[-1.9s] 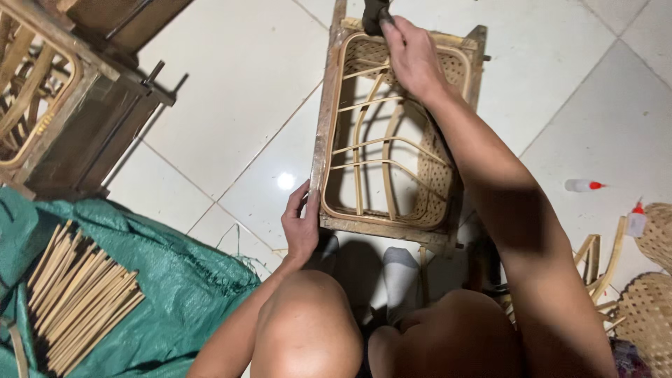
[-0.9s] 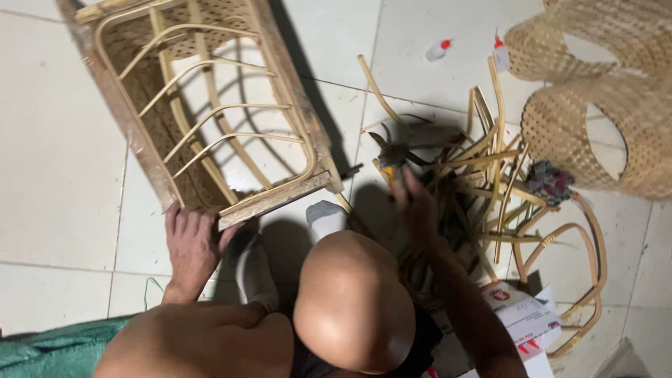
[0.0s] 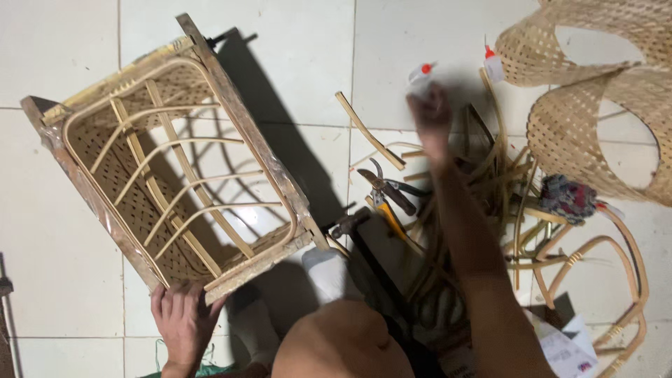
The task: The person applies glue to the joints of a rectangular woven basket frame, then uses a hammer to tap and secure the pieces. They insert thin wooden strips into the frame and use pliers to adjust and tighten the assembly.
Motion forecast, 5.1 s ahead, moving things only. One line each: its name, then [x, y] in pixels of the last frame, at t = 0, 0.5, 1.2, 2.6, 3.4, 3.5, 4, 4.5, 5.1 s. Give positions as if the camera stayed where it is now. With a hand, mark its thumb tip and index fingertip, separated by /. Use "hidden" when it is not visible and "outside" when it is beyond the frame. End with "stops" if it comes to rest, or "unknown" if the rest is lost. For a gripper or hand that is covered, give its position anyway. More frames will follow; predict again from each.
wooden mold holding a rectangular woven basket: [176, 173] [195, 186] [198, 187] [199, 186] [198, 188] stops
small glue bottle with red cap: [420, 78] [348, 77] [124, 101] [128, 95] [156, 80] [153, 82] [161, 80] [187, 66] [232, 67]
left hand: [225, 295]/[201, 282] [224, 302]/[202, 289] [98, 153]/[55, 149] [93, 158]/[51, 145] [95, 159]/[54, 146] [95, 159]/[56, 146] [95, 161]/[56, 146] [99, 159]/[53, 146] [95, 161]/[47, 147]
right hand: [410, 103]/[428, 93] [335, 89]/[349, 83] [142, 101]/[128, 91] [145, 93]/[118, 76] [170, 82]/[152, 65] [170, 84]/[148, 65] [179, 77]/[160, 63] [203, 67]/[187, 53] [232, 83]/[227, 68]

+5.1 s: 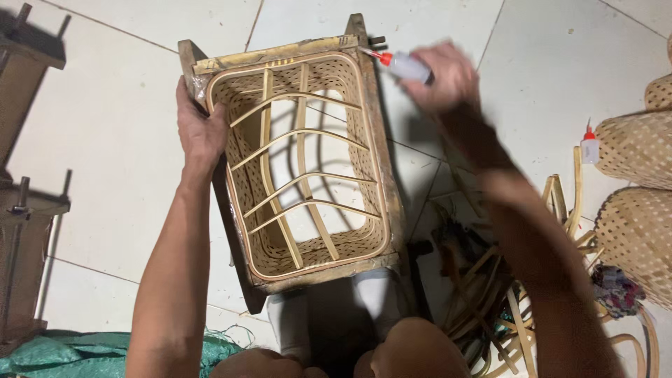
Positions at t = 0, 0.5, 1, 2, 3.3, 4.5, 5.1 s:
wooden mold holding a rectangular woven basket: [298, 165] [290, 163] [287, 157] [285, 155] [291, 172] [300, 191] [299, 191]
small glue bottle with red cap: [405, 67] [378, 134] [377, 136] [380, 161] [399, 267] [409, 292] [399, 288]
left hand: [222, 103]/[184, 73] [239, 228]/[210, 207] [239, 249]/[222, 228] [239, 246]/[221, 225] [237, 255]/[219, 230] [270, 298]/[245, 266] [270, 295]/[247, 267]
right hand: [398, 82]/[403, 67] [379, 135]/[379, 146] [376, 134]/[379, 148] [382, 162]/[384, 176] [399, 273]/[395, 273] [414, 300]/[417, 283] [410, 296]/[405, 283]

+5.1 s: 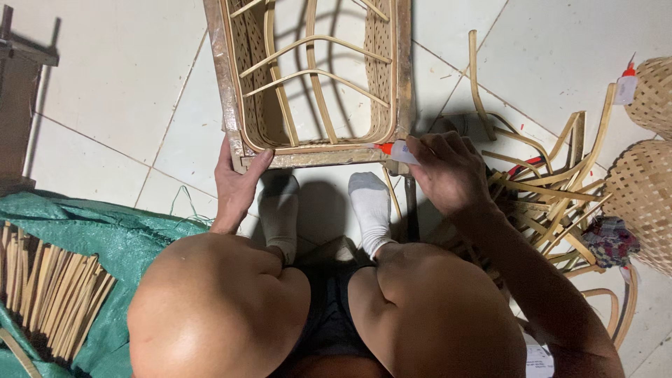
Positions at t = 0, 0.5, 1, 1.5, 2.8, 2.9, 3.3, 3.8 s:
small glue bottle with red cap: [401, 151] [388, 156] [373, 157] [353, 156] [317, 158] [317, 157] [308, 152] [306, 138]
left hand: [269, 153]/[249, 127] [270, 158]/[241, 126] [276, 163]/[244, 126] [281, 166]/[241, 130] [290, 175]/[241, 131] [286, 175]/[241, 130] [285, 175]/[241, 131] [279, 179]/[234, 126]
right hand: [410, 164]/[408, 141] [392, 168]/[392, 146] [383, 172]/[378, 147] [365, 172]/[355, 147] [331, 172]/[320, 148] [330, 174]/[321, 149] [321, 169]/[313, 143] [311, 155]/[303, 128]

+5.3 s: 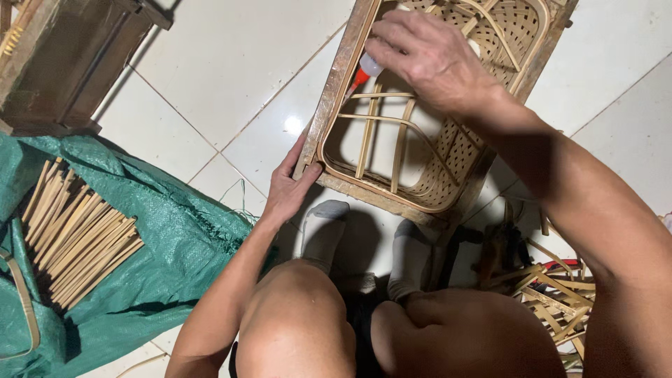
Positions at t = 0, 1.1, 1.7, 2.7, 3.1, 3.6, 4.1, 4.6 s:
wooden mold holding a rectangular woven basket: [433, 94] [430, 89] [429, 89] [428, 82] [430, 78] [418, 85] [416, 81] [415, 77]
small glue bottle with red cap: [371, 64] [366, 67] [351, 85] [387, 9] outside outside outside outside
left hand: [321, 166]/[304, 131] [318, 162]/[304, 135] [314, 161]/[302, 134] [315, 159]/[304, 131] [313, 161]/[301, 135] [312, 162]/[303, 132] [311, 159]/[298, 134] [310, 156]/[297, 131]
right hand: [389, 51]/[367, 38] [382, 57]/[367, 43] [365, 69]/[348, 60] outside outside outside outside outside

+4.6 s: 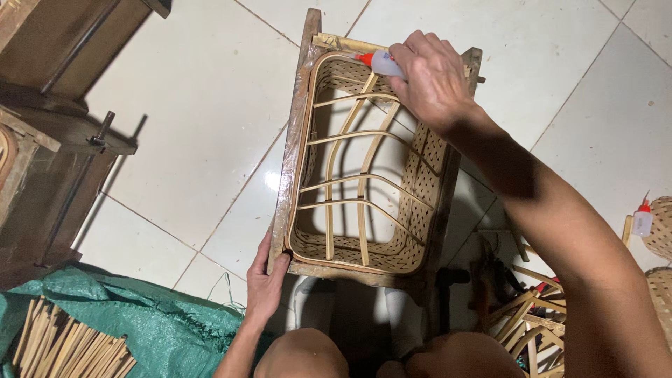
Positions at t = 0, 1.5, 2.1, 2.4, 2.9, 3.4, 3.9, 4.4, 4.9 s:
wooden mold holding a rectangular woven basket: [368, 160] [365, 159] [357, 154] [349, 149] [350, 150] [354, 147] [356, 145] [360, 147] [362, 154]
small glue bottle with red cap: [384, 63] [439, 70] [470, 160] [456, 155] [455, 153] [445, 184] [444, 223] [441, 234] [435, 264]
left hand: [285, 256]/[271, 231] [282, 254]/[267, 228] [285, 250]/[270, 224] [292, 250]/[273, 225] [292, 250]/[271, 223] [295, 247]/[275, 219] [293, 247]/[276, 218] [296, 250]/[276, 221] [298, 256]/[278, 225]
right hand: [401, 77]/[395, 52] [456, 81]/[454, 60] [471, 168]/[458, 162] [458, 155]/[450, 164] [455, 152]/[447, 165] [447, 184]/[441, 194] [447, 221]/[436, 222] [443, 238]/[434, 242] [436, 265]/[427, 264]

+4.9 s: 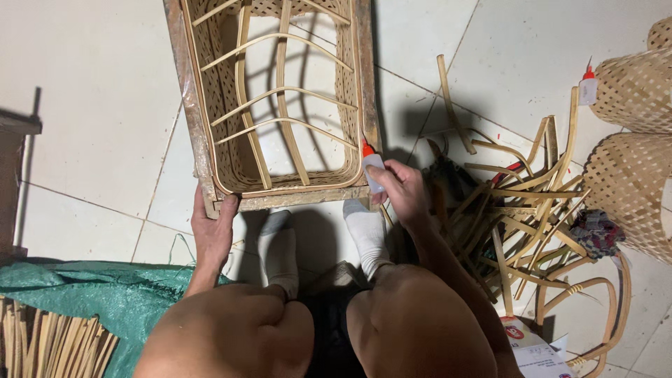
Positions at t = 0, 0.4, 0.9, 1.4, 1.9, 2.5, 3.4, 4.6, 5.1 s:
wooden mold holding a rectangular woven basket: [273, 78] [276, 80] [273, 86] [276, 89] [278, 90] [280, 93] [281, 90] [290, 87] [283, 90]
small glue bottle with red cap: [374, 170] [372, 186] [383, 193] [373, 189] [369, 188] [359, 190] [337, 194] [383, 141] [401, 76]
left hand: [235, 195]/[212, 173] [234, 193]/[207, 173] [235, 192]/[209, 171] [240, 194]/[210, 171] [241, 194]/[211, 171] [245, 195]/[211, 170] [244, 196]/[211, 171] [212, 189]/[217, 168] [197, 148]/[200, 131]
right hand: [374, 169]/[368, 174] [372, 186]/[367, 190] [378, 206]/[385, 192] [377, 199]/[378, 177] [377, 201]/[373, 178] [366, 201]/[362, 180] [345, 203]/[339, 185] [383, 161]/[386, 137] [391, 94]/[399, 62]

